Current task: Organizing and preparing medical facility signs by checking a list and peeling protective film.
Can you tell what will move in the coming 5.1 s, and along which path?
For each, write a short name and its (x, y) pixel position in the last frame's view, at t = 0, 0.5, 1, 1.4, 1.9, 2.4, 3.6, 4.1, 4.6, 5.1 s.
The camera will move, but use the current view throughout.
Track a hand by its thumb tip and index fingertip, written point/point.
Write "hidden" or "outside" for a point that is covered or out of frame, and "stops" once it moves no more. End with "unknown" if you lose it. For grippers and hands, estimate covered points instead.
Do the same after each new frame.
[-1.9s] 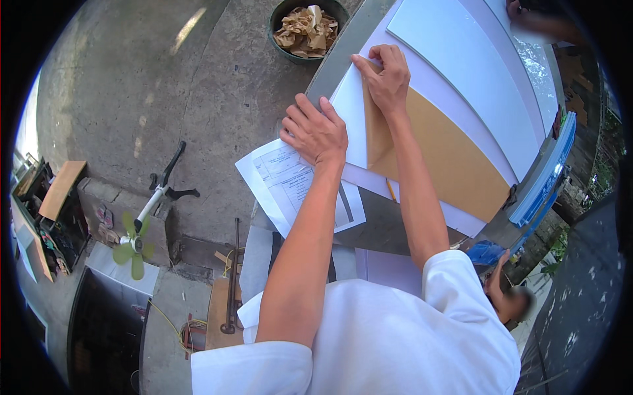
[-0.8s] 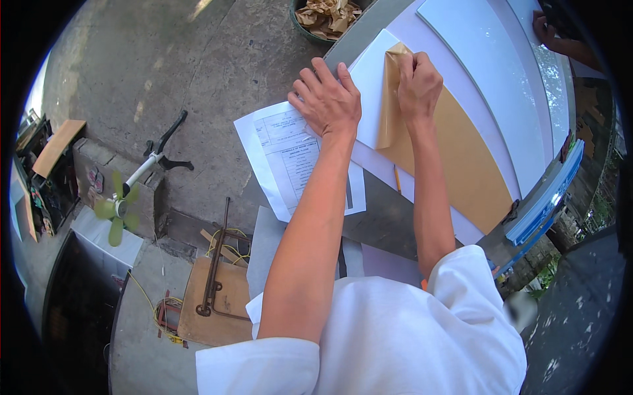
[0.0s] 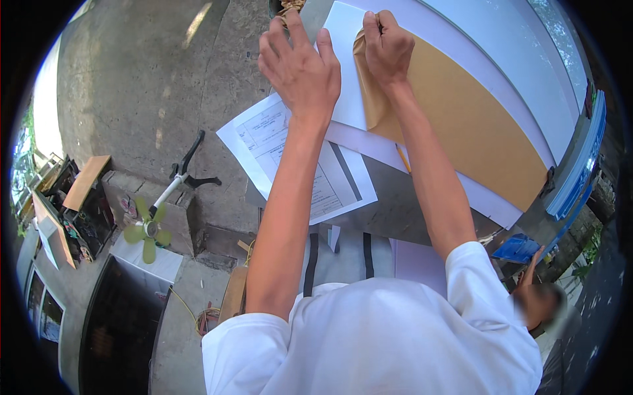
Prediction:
brown protective paper film: (455, 118) (459, 120) (472, 125) (469, 126) (458, 132) (460, 132) (478, 125) (484, 134) (501, 148) (496, 161)
left hand: (326, 32)/(292, 11) (356, 27)/(345, 2) (355, 25)/(342, 1) (352, 24)/(338, 0) (352, 23)/outside (356, 22)/outside (390, 64)/(380, 35) (383, 62)/(369, 29) (371, 55)/(355, 23) (364, 51)/(352, 19)
right hand: (365, 13)/(374, 32) (391, 34)/(390, 50) (413, 87)/(416, 111) (427, 115)/(427, 140) (464, 105)/(472, 128) (471, 86)/(469, 90) (433, 84)/(433, 57) (435, 107)/(423, 87) (489, 155)/(479, 139) (536, 203)/(534, 194)

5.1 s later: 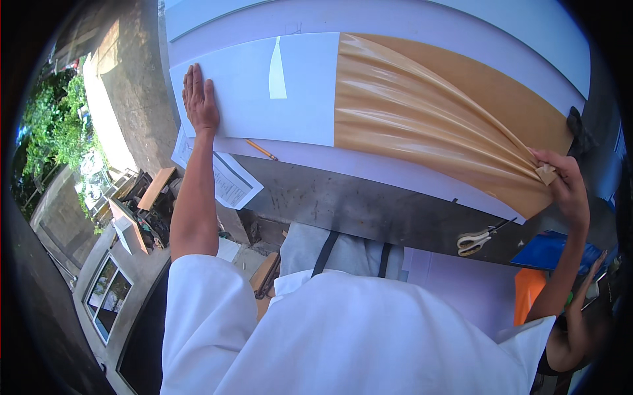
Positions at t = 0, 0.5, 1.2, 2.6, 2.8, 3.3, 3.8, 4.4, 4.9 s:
brown protective paper film: (440, 109) (465, 129) (451, 124) (505, 142) (519, 155) (539, 170) (547, 176) (570, 167) (554, 152)
left hand: (208, 79)/(195, 63) (201, 84)/(190, 68) (234, 79)/(219, 61) (324, 53)/(301, 31) (321, 53)/(299, 31) unknown
right hand: (546, 171)/(538, 153) (526, 191)/(518, 169) (339, 102)/(388, 132) (490, 150)/(504, 170) (519, 170)/(530, 187) (563, 213)/(565, 221) (577, 229)/(574, 233) (568, 199)/(583, 190) (473, 122)/(522, 128)

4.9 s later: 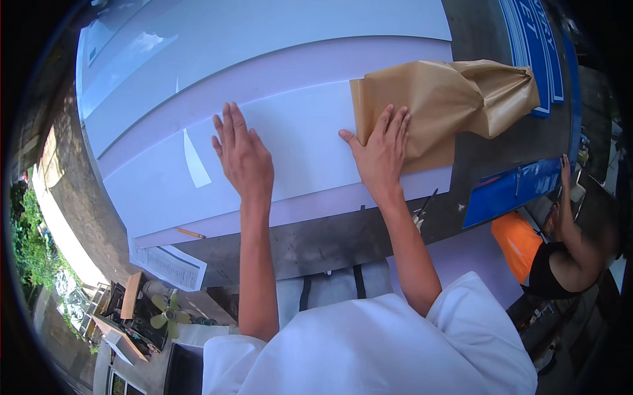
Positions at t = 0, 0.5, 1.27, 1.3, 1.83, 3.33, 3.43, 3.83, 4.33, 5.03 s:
brown protective paper film: (435, 109) (428, 112) (475, 122) (478, 121) (503, 129) hidden hidden (327, 391) outside (85, 255)
left hand: (249, 130)/(233, 104) (358, 95)/(337, 71) (343, 95)/(322, 71) (342, 95)/(321, 71) (342, 94)/(323, 70) outside/(455, 390) outside (332, 385)/(338, 380) outside (104, 246)/(96, 235)
right hand: (342, 132)/(394, 108) (368, 124)/(388, 143) (456, 134)/(473, 149) (465, 134)/(479, 150) (524, 134)/(525, 147) unknown

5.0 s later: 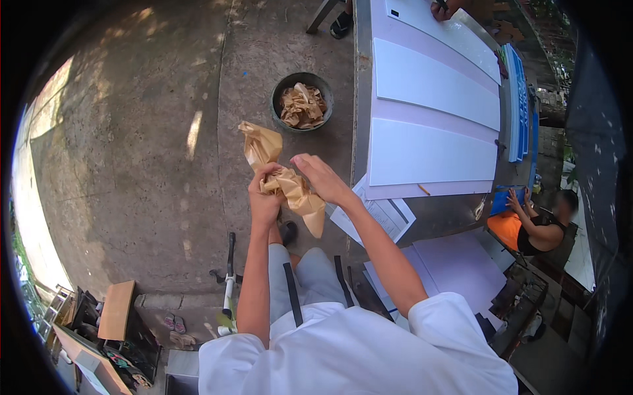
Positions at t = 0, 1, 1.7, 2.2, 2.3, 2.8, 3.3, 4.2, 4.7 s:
long white sign panel: (440, 155) (440, 155) (440, 155) (440, 155) (440, 155) (440, 155) (441, 149) (446, 155) (457, 99)
brown protective paper film: (282, 180) (309, 105) (315, 100) (315, 100) (315, 100) hidden hidden hidden hidden
left hand: (287, 187)/(275, 166) (308, 120)/(310, 112) (285, 114)/(283, 98) (279, 258)/(257, 251) (297, 283)/(276, 282) (351, 183)/(346, 169) (336, 153)/(315, 162) (329, 157)/(332, 164) (357, 64)/(340, 76)
right hand: (301, 159)/(301, 163) (328, 147)/(340, 136) (324, 144)/(338, 139) (329, 138)/(332, 137) (363, 154)/(353, 154) (468, 210)/(465, 211) (483, 157)/(487, 160) (502, 159)/(497, 162) (493, 107)/(491, 112)

